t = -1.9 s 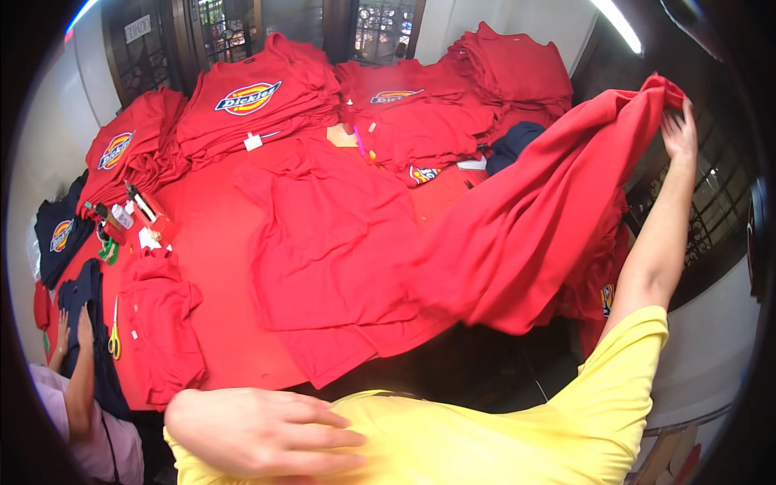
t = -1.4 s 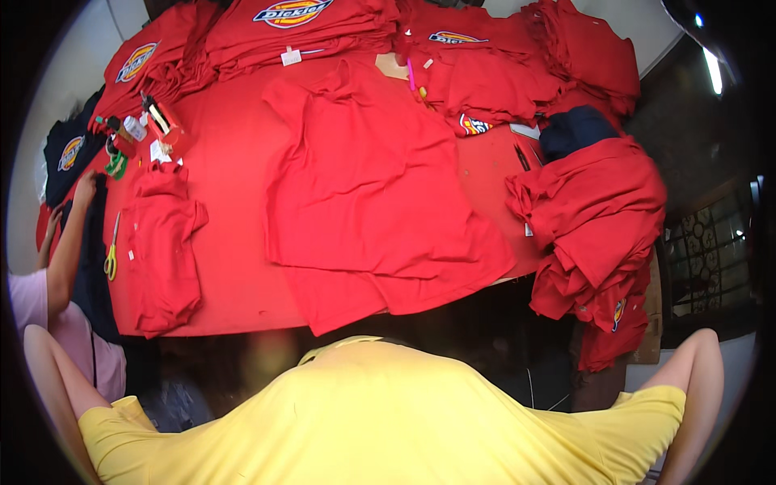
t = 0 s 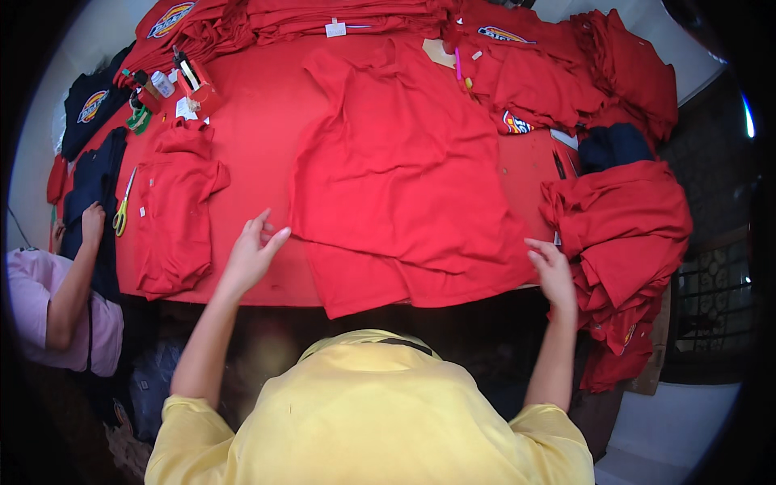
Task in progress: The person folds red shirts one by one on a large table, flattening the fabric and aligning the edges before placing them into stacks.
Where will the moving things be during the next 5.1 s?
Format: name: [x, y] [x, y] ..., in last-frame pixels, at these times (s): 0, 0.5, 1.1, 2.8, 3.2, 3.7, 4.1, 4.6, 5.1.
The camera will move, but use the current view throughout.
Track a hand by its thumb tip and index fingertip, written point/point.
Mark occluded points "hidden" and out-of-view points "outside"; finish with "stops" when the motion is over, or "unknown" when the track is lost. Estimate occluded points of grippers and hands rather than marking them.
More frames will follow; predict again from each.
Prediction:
red sleeveless Dickies shirt: [398, 179] [385, 177] [368, 193] [345, 268] [337, 374] [374, 373] outside [340, 400] [309, 408]
left hand: [290, 238]/[273, 219] [260, 195]/[232, 180] [260, 280]/[253, 257] [268, 177]/[270, 157] [314, 336]/[333, 324] [365, 363]/[366, 350] [434, 422]/[475, 328] [332, 357]/[362, 361] [316, 364]/[320, 342]
right hand: [528, 259]/[525, 241] [495, 244]/[497, 230] [502, 264]/[510, 257] [421, 222]/[436, 196] [369, 294]/[377, 257] [599, 331]/[597, 311] [434, 352]/[428, 340] [421, 318]/[424, 312] [384, 319]/[383, 308]

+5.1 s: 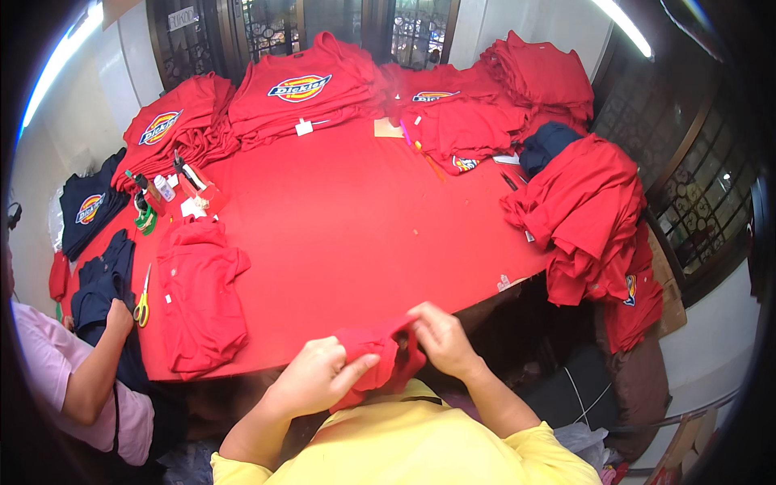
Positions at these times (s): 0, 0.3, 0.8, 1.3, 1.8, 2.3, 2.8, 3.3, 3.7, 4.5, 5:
red sleeveless Dickies shirt: [382, 361] [391, 367] [376, 351] [373, 333] [378, 289] [380, 259] [375, 272] [377, 271] [380, 272] [378, 264] [379, 272]
left hand: [371, 362]/[369, 349] [381, 348]/[394, 356] [295, 350]/[313, 331] [235, 344]/[250, 350] [239, 347]/[239, 339] [284, 228]/[269, 238] [298, 217]/[291, 205] [298, 203]/[290, 207] [299, 205]/[294, 205] [295, 266]/[286, 273] [340, 303]/[336, 293]
right hand: [413, 325]/[409, 317] [416, 328]/[407, 320] [475, 316]/[446, 316] [506, 299]/[498, 283] [510, 224]/[505, 217] [417, 164]/[418, 155] [403, 185]/[405, 170] [390, 183]/[399, 180] [393, 180]/[393, 183] [428, 190]/[433, 193] [342, 227]/[333, 224]

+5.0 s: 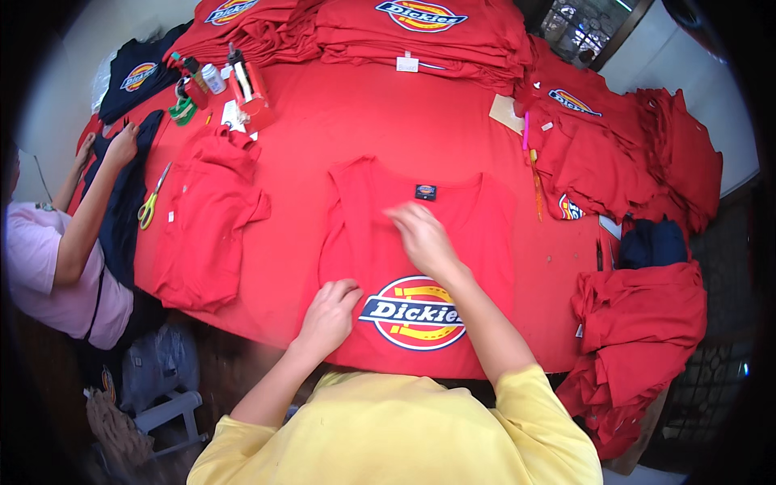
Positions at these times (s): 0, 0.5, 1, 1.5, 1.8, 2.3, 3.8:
red sleeveless Dickies shirt: [415, 291] [404, 287] [421, 291] [417, 294] [416, 289] [399, 290] [413, 289]
left hand: [354, 306]/[355, 292] [297, 316]/[286, 308] [354, 332]/[356, 324] [350, 302]/[345, 275] [319, 305]/[308, 298] [401, 280]/[415, 272] [389, 222]/[385, 198]
right hand: [399, 222]/[391, 212] [348, 166]/[352, 158] [402, 168]/[402, 155] [373, 280]/[370, 280] [506, 287]/[519, 280] [395, 316]/[391, 309] [511, 341]/[512, 338]

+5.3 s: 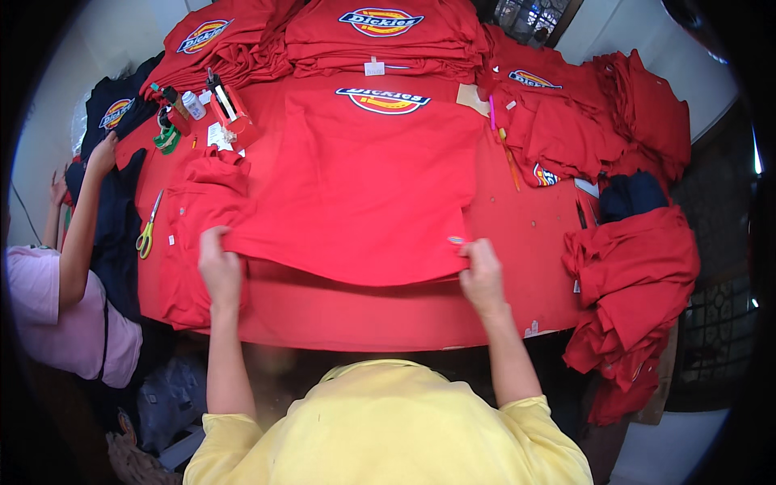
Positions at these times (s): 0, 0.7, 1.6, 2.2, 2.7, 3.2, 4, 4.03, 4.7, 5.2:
red sleeveless Dickies shirt: [370, 182] [365, 190] [380, 237] [380, 237] [380, 237] [380, 237] [380, 237] [390, 229] [387, 156] [394, 175]
left hand: [222, 250]/[224, 228] [226, 283]/[225, 260] [302, 235]/[286, 215] [307, 293]/[279, 267] [309, 297]/[277, 271] [311, 298]/[280, 275] [298, 338]/[279, 332] [300, 338]/[287, 332] [269, 135]/[250, 108] [356, 314]/[336, 287]
right hand: [467, 260]/[466, 254] [478, 273]/[480, 268] [447, 261]/[459, 239] [315, 200]/[295, 175] [303, 154]/[298, 126] [296, 146]/[292, 125] [513, 259]/[531, 263] [509, 270]/[525, 274] [507, 134]/[499, 124] [472, 281]/[481, 254]

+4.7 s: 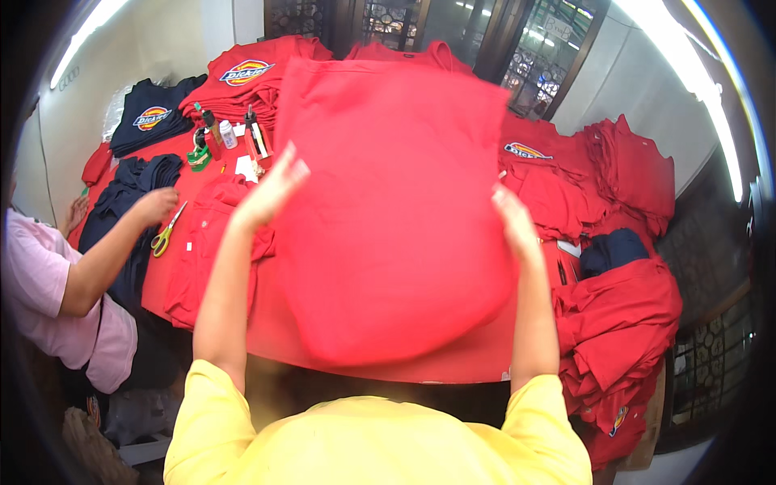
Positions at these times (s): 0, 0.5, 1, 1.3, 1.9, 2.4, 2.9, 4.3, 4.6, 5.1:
red sleeveless Dickies shirt: [394, 212] [398, 231] [399, 259] [395, 264] [384, 284] [388, 270] [392, 292] [383, 289] [378, 288] [385, 288]
left hand: [304, 174]/[290, 148] [350, 342]/[335, 316] [303, 358]/[305, 354] [329, 356]/[315, 353] [290, 304]/[276, 298] [281, 315]/[292, 300] [300, 343]/[305, 337] [254, 163]/[258, 159] [284, 276]/[277, 249] [282, 307]/[269, 295]
right hand: [495, 198]/[491, 190] [458, 328]/[469, 306] [506, 342]/[509, 323] [488, 329]/[497, 323] [434, 322]/[438, 319] [480, 364]/[460, 350] [476, 352]/[469, 351] [540, 199]/[529, 198] [547, 315]/[525, 318] [639, 477]/[653, 474]

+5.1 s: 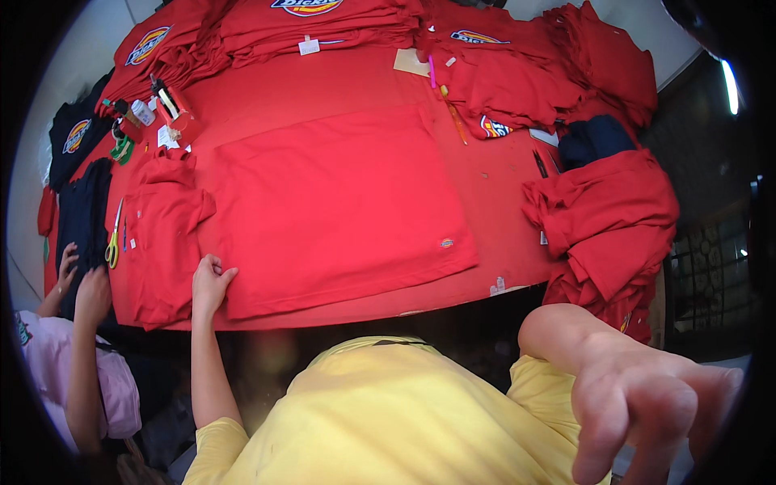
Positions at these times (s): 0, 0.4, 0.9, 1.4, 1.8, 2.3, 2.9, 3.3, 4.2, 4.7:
red sleeveless Dickies shirt: [339, 212] [337, 213] [329, 209] [329, 207] [332, 189] [333, 191] [335, 188] [335, 189] [332, 190] [323, 193]
left hand: [233, 272]/[216, 264] [229, 290]/[216, 264] [227, 309]/[231, 296] [215, 295]/[219, 285] [195, 212]/[205, 214] [202, 220]/[203, 220] [397, 211]/[391, 174] [429, 213]/[434, 192] [417, 207]/[417, 185] [334, 217]/[320, 189]

